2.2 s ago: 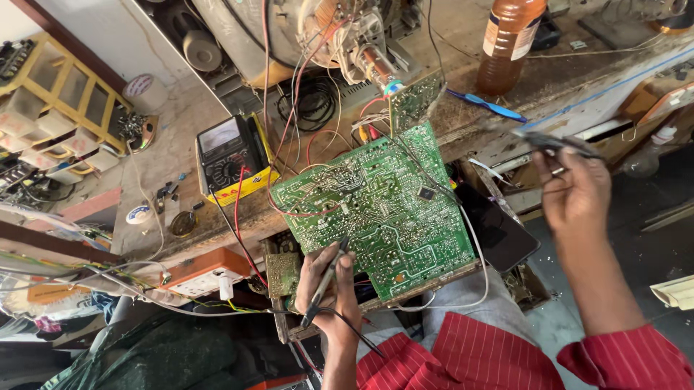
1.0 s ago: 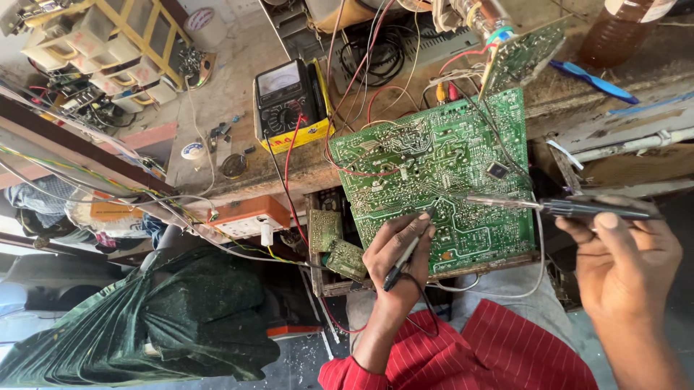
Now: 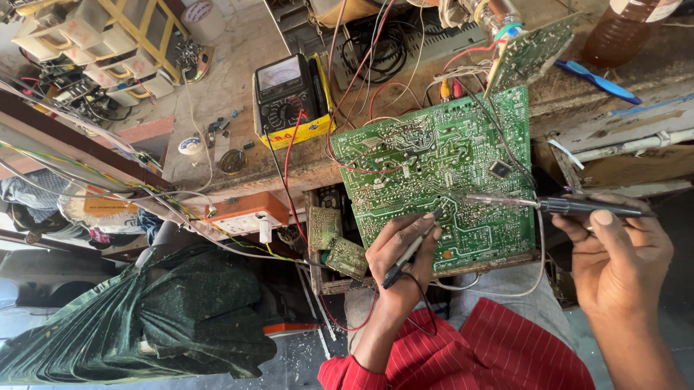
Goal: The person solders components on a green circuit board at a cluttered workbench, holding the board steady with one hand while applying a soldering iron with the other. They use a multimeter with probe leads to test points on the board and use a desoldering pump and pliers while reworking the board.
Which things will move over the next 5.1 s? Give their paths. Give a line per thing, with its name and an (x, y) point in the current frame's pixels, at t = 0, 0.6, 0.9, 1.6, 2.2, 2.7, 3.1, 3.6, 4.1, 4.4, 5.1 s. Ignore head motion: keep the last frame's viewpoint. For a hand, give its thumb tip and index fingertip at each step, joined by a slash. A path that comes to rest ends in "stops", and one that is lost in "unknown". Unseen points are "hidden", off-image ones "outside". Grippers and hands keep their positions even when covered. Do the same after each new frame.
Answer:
black-handled soldering iron: (550, 204) (571, 203) (567, 203) (577, 202) stops
multimeter probe with black lead: (407, 255) (404, 248) (418, 245) (438, 250) (444, 252) (442, 251) (442, 249) (443, 247) (443, 248) stops
left hand: (434, 230)/(430, 218) (435, 231)/(428, 215) (447, 239)/(446, 221) (465, 250)/(471, 227) (475, 254)/(479, 231) (473, 251)/(478, 227) (469, 249)/(474, 226) (469, 248)/(475, 225) (469, 249)/(474, 226) (469, 249)/(474, 225) (464, 245)/(470, 225)
right hand: (600, 219)/(600, 215) (621, 214)/(607, 221) (622, 212)/(606, 207) (628, 197)/(604, 189) stops

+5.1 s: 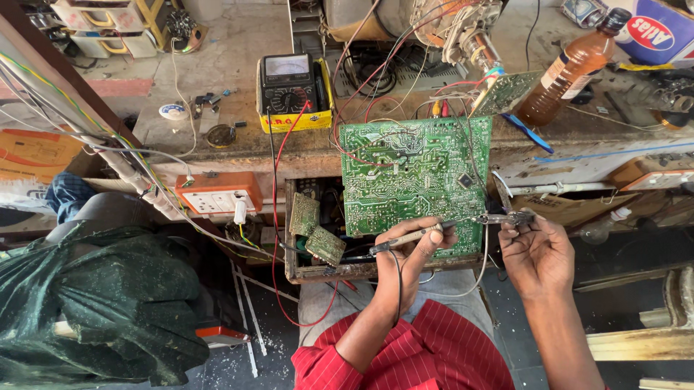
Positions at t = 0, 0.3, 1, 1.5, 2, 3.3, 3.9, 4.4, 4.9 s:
black-handled soldering iron: (510, 219) (510, 218) (510, 219) (510, 220) (512, 219) (514, 218) (573, 170) (560, 180) (569, 214)
multimeter probe with black lead: (412, 236) (411, 236) (412, 238) (412, 237) (412, 238) (410, 236) (403, 237) (400, 238) (395, 239)
left hand: (436, 234)/(439, 221) (435, 232)/(439, 221) (437, 235)/(440, 223) (435, 234)/(438, 221) (436, 235)/(439, 223) (431, 231)/(437, 219) (424, 236)/(427, 223) (418, 237)/(421, 224) (413, 233)/(418, 229)
right hand: (544, 215)/(529, 210) (543, 215)/(528, 209) (543, 216)/(527, 210) (543, 216)/(527, 209) (543, 215)/(527, 208) (546, 214)/(531, 208) (604, 181)/(597, 175) (590, 188)/(583, 187) (602, 230)/(595, 232)

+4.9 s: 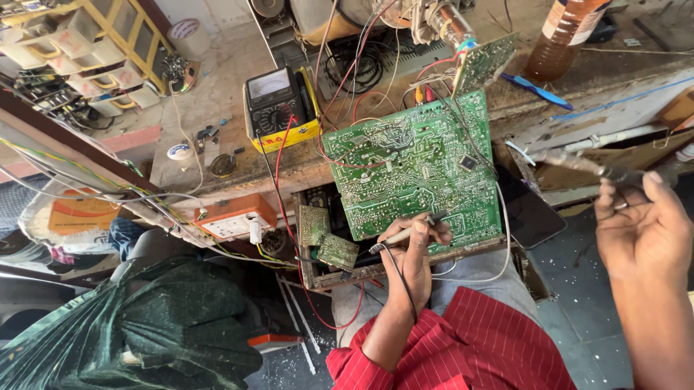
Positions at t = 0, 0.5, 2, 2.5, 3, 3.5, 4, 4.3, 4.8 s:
black-handled soldering iron: (605, 172) (553, 202) (540, 202) (545, 202) (560, 215) (546, 208) (518, 181) (506, 170) (499, 155)
multimeter probe with black lead: (404, 234) (403, 232) (405, 232) (403, 231) (414, 239) (430, 247) (419, 234) (419, 222) (417, 213)
left hand: (421, 226)/(429, 219) (414, 223)/(426, 225) (420, 226)/(429, 220) (419, 222)/(427, 218) (439, 224)/(430, 214) (442, 230)/(442, 205) (418, 227)/(430, 190) (415, 213)/(429, 180) (420, 202)/(426, 172)
right hand: (649, 183)/(640, 188) (606, 210)/(594, 216) (588, 203)/(580, 208) (600, 206)/(582, 208) (595, 230)/(589, 234) (570, 218)/(568, 215) (541, 187)/(541, 188) (528, 174)/(529, 178) (522, 162)/(526, 173)

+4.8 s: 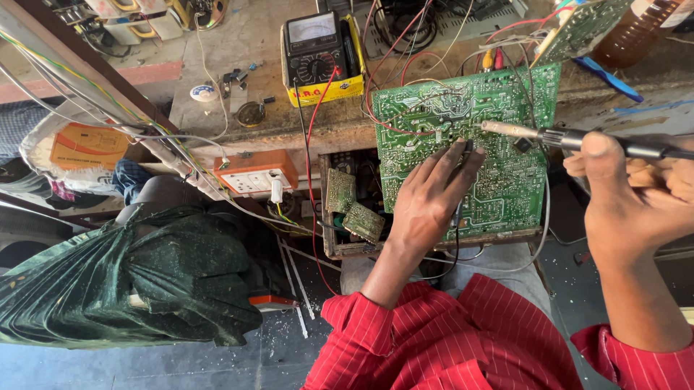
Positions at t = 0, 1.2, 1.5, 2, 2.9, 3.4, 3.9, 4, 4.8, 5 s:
multimeter probe with black lead: (460, 193) (458, 184) (457, 185) (452, 183) (437, 162) (435, 165) (431, 160) stops
left hand: (463, 181)/(481, 149) (451, 177)/(474, 138) (451, 176)/(473, 137) (450, 173)/(466, 134) (454, 153)/(457, 127) (451, 154)/(457, 129) (450, 144)/(443, 124) stops
right hand: (598, 150)/(594, 164) (593, 142)/(586, 152) (594, 142)/(586, 150) (597, 142)/(600, 168) (585, 138)/(583, 146) (600, 140)/(589, 146) (609, 142)/(595, 148) (609, 141)/(597, 147) (607, 145)/(595, 150) (607, 148)/(597, 150)

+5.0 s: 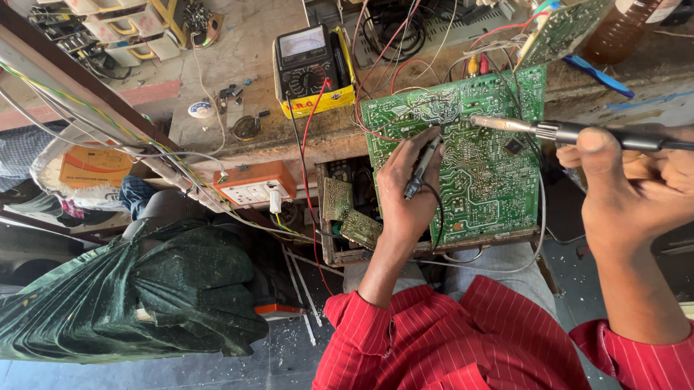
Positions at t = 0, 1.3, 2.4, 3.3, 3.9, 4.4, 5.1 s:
black-handled soldering iron: (564, 131) (601, 187) (555, 124) (558, 122) (555, 123) (556, 122) (549, 128)
multimeter probe with black lead: (424, 164) (332, 206) (441, 187) (443, 184) (443, 184) (443, 183) (414, 88)
left hand: (441, 149)/(436, 129) (350, 188)/(341, 177) (440, 181)/(447, 137) (441, 181)/(447, 135) (440, 179)/(447, 137) (441, 179)/(446, 135) (440, 106)/(442, 91)
right hand: (595, 146)/(587, 148) (627, 211)/(618, 202) (601, 128)/(581, 142) (606, 127)/(588, 137) (604, 129)/(584, 137) (605, 125)/(585, 134) (603, 133)/(586, 145)

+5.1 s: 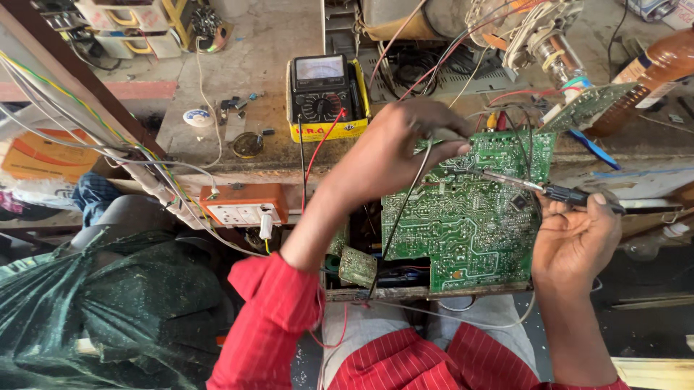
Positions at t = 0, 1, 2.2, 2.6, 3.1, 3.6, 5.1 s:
black-handled soldering iron: (548, 191) (531, 198) (528, 197) (527, 198) (525, 198) (525, 196) (526, 204)
multimeter probe with black lead: (438, 136) (445, 106) (438, 106) stops
right hand: (598, 203)/(581, 212) (579, 206)/(564, 210) (573, 204)/(569, 208) (572, 205)/(568, 208) (572, 205)/(571, 207) (572, 204)/(567, 210) (569, 216)/(564, 216)

